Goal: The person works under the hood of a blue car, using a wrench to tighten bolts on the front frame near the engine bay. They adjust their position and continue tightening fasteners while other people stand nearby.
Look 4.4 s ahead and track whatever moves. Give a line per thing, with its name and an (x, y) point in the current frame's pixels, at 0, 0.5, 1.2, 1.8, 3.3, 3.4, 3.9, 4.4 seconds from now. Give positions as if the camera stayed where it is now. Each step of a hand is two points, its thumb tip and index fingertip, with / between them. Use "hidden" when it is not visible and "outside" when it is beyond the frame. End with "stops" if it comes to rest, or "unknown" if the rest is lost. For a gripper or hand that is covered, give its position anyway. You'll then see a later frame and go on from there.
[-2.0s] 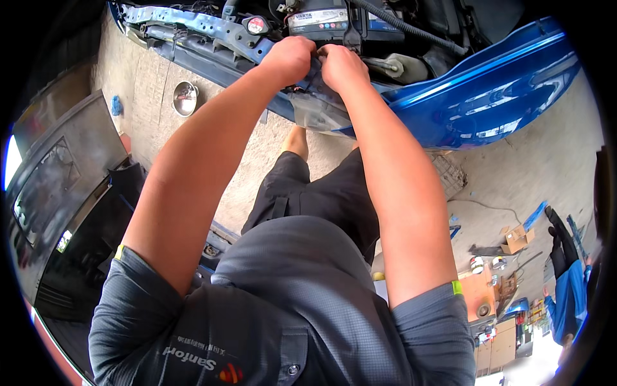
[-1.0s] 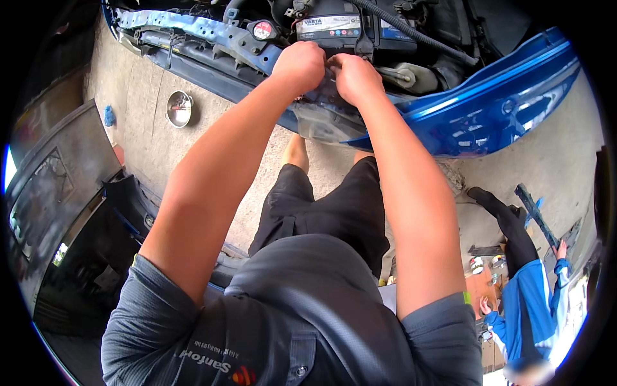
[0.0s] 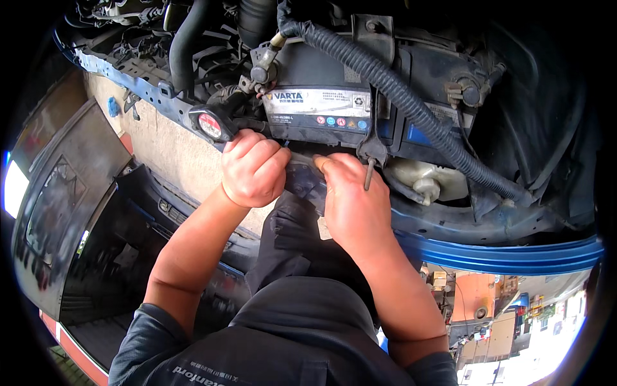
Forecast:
left hand: (279, 164)/(286, 150) (278, 173)/(287, 155) (291, 168)/(292, 158) (310, 155)/(303, 155) (329, 151)/(328, 151) (335, 152)/(337, 149) (335, 145)/(337, 144) (323, 136)/(330, 133)
right hand: (332, 182)/(321, 162) (331, 185)/(324, 165) (332, 168)/(329, 161) (354, 142)/(359, 140) (373, 137)/(385, 134) (374, 134)/(384, 131) (379, 119)/(385, 123) (354, 118)/(363, 114)

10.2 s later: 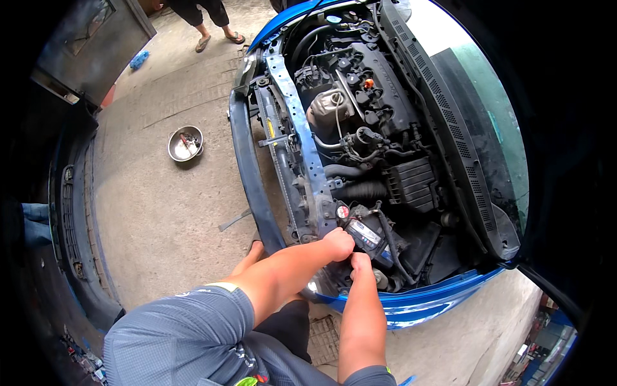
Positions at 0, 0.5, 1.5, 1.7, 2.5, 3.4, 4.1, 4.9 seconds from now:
left hand: (344, 252)/(343, 252) (344, 253)/(343, 252) (339, 253)/(337, 252) (338, 252)/(334, 251) (333, 241)/(333, 243) (341, 250)/(338, 249) (342, 255)/(341, 255) (176, 225)/(179, 224)
right hand: (347, 251)/(345, 253) (349, 254)/(345, 251) (341, 251)/(341, 252) (340, 253)/(337, 251) (339, 246)/(337, 248) (341, 253)/(339, 253) (347, 253)/(343, 254) (330, 268)/(340, 263)

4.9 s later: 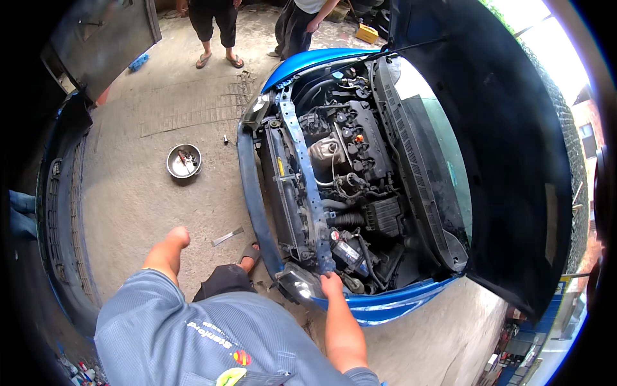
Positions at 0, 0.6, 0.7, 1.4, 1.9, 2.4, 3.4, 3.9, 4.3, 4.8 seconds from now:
left hand: (185, 239)/(185, 237) (212, 292)/(216, 287) (205, 300)/(208, 296) (161, 302)/(165, 300) (133, 287)/(135, 285) (156, 306)/(160, 301) (146, 295)/(149, 289) (135, 280)/(138, 275) (148, 291)/(149, 285) (169, 334)/(171, 327)
right hand: (321, 276)/(326, 272) (271, 363)/(272, 357) (264, 378)/(266, 371) (236, 377)/(237, 374) (208, 382)/(210, 379) (214, 385)/(219, 384) (205, 381)/(212, 379) (203, 379)/(210, 375) (206, 383)/(210, 381) outside

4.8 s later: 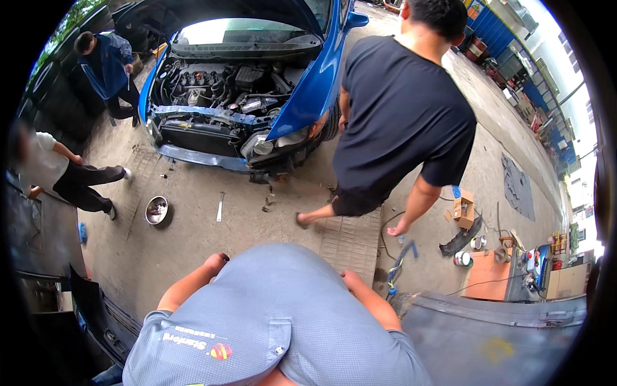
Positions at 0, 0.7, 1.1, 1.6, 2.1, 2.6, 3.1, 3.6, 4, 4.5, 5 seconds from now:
ratchet wrench with dark handle: hidden hidden hidden hidden hidden (114, 158) (119, 161) (173, 187) (254, 174) (294, 179) (325, 169)
chrome extension bar with socket: hidden hidden hidden hidden hidden (113, 152) (118, 156) (156, 156) (249, 141) (261, 170) (297, 169)
left hand: (228, 264)/(227, 261) (230, 285)/(229, 281) (186, 221)/(176, 207) (194, 234)/(195, 230) (157, 233)/(156, 227) (105, 164)/(110, 165) (114, 155)/(122, 157) (160, 173)/(169, 166) (257, 174)/(263, 171) (289, 181)/(290, 180) (288, 182)/(284, 186)
right hand: (337, 278)/(340, 276) (326, 177)/(330, 163) (321, 266)/(324, 258) (310, 266)/(314, 260) (311, 264)/(316, 258) (286, 262)/(291, 257) (312, 267)/(316, 262) (341, 231)/(342, 226) (301, 182)/(297, 170) (289, 179)/(283, 172) (316, 147)/(311, 143)

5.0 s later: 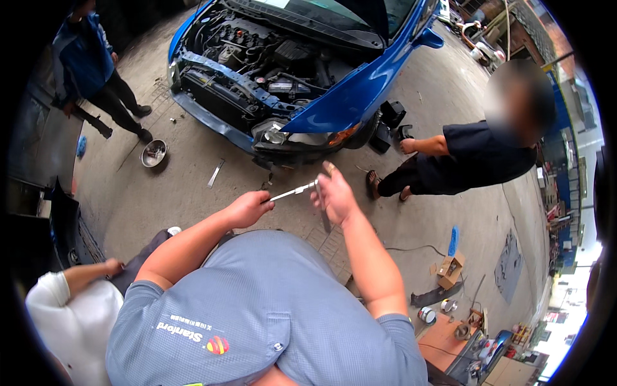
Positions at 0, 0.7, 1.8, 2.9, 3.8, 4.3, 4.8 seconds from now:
ratchet wrench with dark handle: (322, 205) (316, 229) (320, 226) (244, 163) (208, 140) (249, 133) (287, 137)
chrome extension bar with socket: (290, 193) (277, 215) (185, 226) (196, 156) (204, 140) (238, 131) (276, 129)
left hand: (274, 206)/(269, 206) (263, 220)/(262, 214) (186, 229)/(187, 233) (194, 162)/(202, 157) (202, 145)/(207, 143) (237, 137)/(242, 136) (274, 134)/(273, 137)
right hand: (321, 178)/(319, 168) (312, 215)/(303, 210) (321, 219)/(318, 219) (241, 159)/(244, 161) (206, 133)/(207, 140) (246, 125)/(246, 131) (284, 129)/(282, 135)

